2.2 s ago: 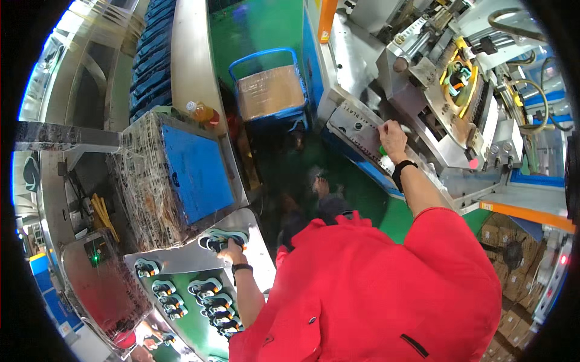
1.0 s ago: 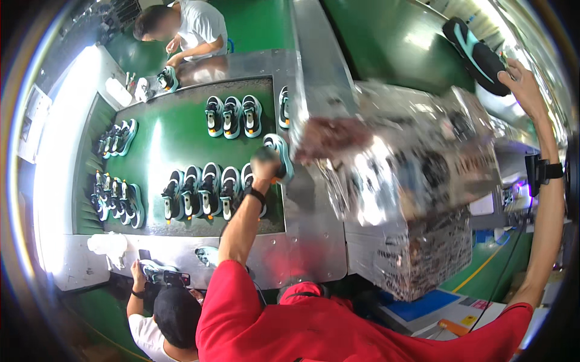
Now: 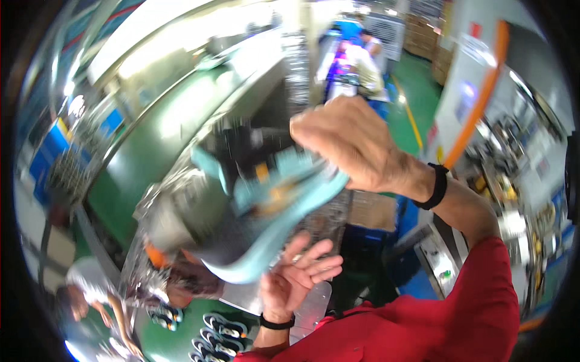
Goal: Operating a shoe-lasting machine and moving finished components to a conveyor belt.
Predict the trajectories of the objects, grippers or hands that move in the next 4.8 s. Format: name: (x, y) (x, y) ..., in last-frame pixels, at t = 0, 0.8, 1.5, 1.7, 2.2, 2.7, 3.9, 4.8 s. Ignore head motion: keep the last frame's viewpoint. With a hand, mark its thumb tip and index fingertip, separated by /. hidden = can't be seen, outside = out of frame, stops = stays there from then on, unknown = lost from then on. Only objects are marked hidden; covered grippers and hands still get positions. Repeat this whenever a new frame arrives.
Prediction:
black and teal sneaker: (254, 208) (511, 277) (524, 291) (522, 252) (497, 238) (502, 238) hidden hidden
black and teal sneaker: hidden (528, 261) (501, 237) (506, 242) (474, 227) (412, 289) (223, 323) (229, 324)
black and teal sneaker: hidden hidden hidden hidden hidden hidden (132, 126) (132, 154)
left hand: (268, 262)/(311, 237) (502, 272)/(500, 259) (496, 243)/(494, 232) (500, 245)/(497, 245) (452, 246)/(445, 235) (398, 299)/(391, 295) (244, 322)/(229, 331) (253, 305)/(251, 299)
right hand: (313, 143)/(295, 126) (506, 284)/(511, 280) (528, 291)/(532, 291) (529, 253)/(532, 256) (499, 232)/(504, 233) (434, 267)/(433, 265) (145, 119)/(150, 104) (161, 156)/(149, 122)

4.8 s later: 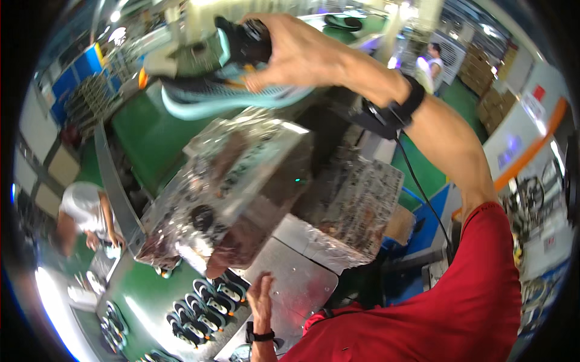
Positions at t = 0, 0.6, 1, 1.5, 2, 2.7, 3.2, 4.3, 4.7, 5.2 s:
black and teal sneaker: (227, 72) (500, 278) (498, 332) (493, 348) (495, 290) (498, 290) hidden hidden hidden hidden
black and teal sneaker: hidden hidden (510, 307) (495, 287) (497, 280) (424, 295) (292, 303) (217, 297) stops
black and teal sneaker: hidden hidden hidden hidden hidden hidden (307, 39) (274, 46) (344, 95) (494, 268)
left hand: (266, 280)/(263, 273) (480, 268)/(481, 273) (497, 311)/(494, 306) (488, 291)/(492, 279) (486, 283)/(483, 276) (416, 303)/(409, 299) (291, 308)/(289, 306) (236, 271)/(231, 267) (310, 248)/(339, 231) (480, 273)/(480, 260)
right hand: (251, 92)/(244, 51) (497, 291)/(505, 270) (491, 337)/(496, 335) (494, 351)/(497, 353) (500, 283)/(500, 288) (439, 294)/(440, 294) (455, 230)/(455, 226) (286, 49)/(297, 39) (387, 114)/(399, 59) (497, 291)/(507, 265)

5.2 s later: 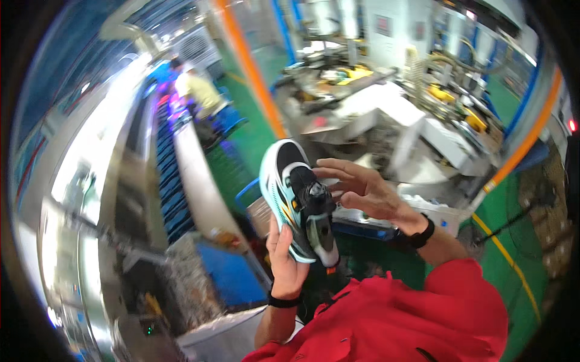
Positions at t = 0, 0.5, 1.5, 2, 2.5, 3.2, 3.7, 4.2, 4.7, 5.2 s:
black and teal sneaker: (297, 201) (463, 150) (404, 122) (403, 119) (403, 119) hidden hidden hidden hidden hidden
black and teal sneaker: hidden (442, 120) (369, 140) (322, 249) (290, 347) outside outside stops
amber drink bottle: (227, 239) (227, 239) (227, 239) (227, 239) (227, 239) (227, 239) (227, 239) (212, 233) (190, 223) (222, 261)
small white bottle cap: (215, 232) (215, 232) (215, 232) (215, 232) hidden hidden hidden hidden (176, 200) (207, 266)
left hand: (290, 226)/(293, 200) (434, 141)/(424, 139) (362, 163)/(355, 158) (326, 262)/(321, 261) (294, 348)/(290, 348) outside (223, 321)/(205, 323) (222, 298)/(205, 304) (204, 291)/(192, 295) (209, 262)/(200, 270)
right hand: (341, 203)/(322, 159) (469, 156)/(475, 145) (404, 111)/(411, 108) (379, 175)/(378, 175) (365, 199)/(365, 195) (321, 198)/(323, 191) (258, 233)/(248, 220) (246, 233)/(241, 235) (204, 220)/(187, 219) (239, 253)/(218, 272)

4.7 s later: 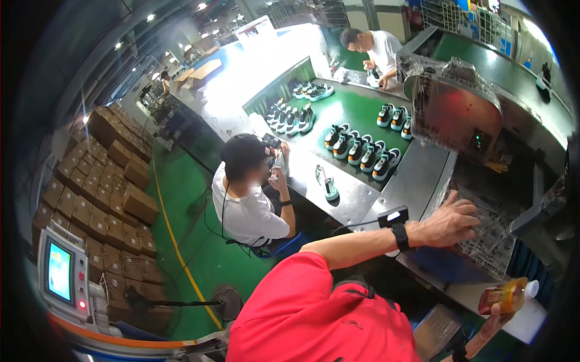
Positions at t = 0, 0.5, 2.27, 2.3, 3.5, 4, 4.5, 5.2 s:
amber drink bottle: (506, 297) (450, 303) (472, 308) (476, 312) hidden hidden hidden hidden
small white bottle cap: (532, 289) (475, 268) (486, 228) (484, 225) (457, 209) stops
left hand: (467, 238)/(476, 221) (462, 297)/(470, 280) (487, 249)/(489, 234) (486, 240)/(488, 225) (463, 221)/(462, 208) stops
right hand: (495, 304)/(516, 284) (443, 308)/(461, 271) (447, 300)/(476, 284) (449, 304)/(481, 287) unknown

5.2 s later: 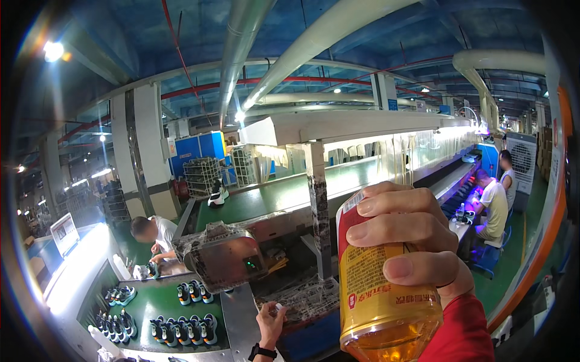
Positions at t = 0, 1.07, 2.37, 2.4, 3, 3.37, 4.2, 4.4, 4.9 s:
amber drink bottle: (389, 276) (401, 276) (402, 277) (403, 277) (402, 276) (401, 275) (402, 275) (402, 277) (405, 279)
right hand: (359, 283)/(373, 266) (370, 285)/(385, 265) (372, 277)/(399, 271) (371, 274)/(402, 269) unknown

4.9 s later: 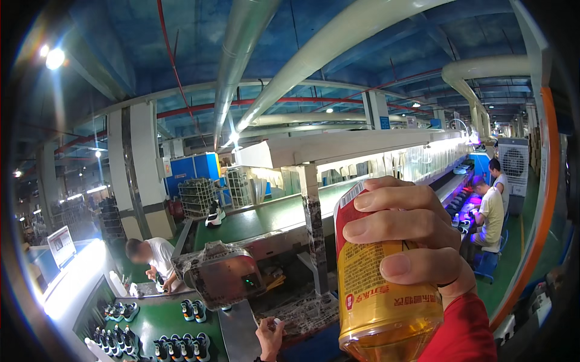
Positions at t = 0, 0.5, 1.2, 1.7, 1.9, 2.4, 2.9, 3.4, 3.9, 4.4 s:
amber drink bottle: (389, 275) (391, 276) (393, 276) (395, 278) (396, 279) (404, 276) (406, 273) (417, 267) (428, 259) (411, 257)

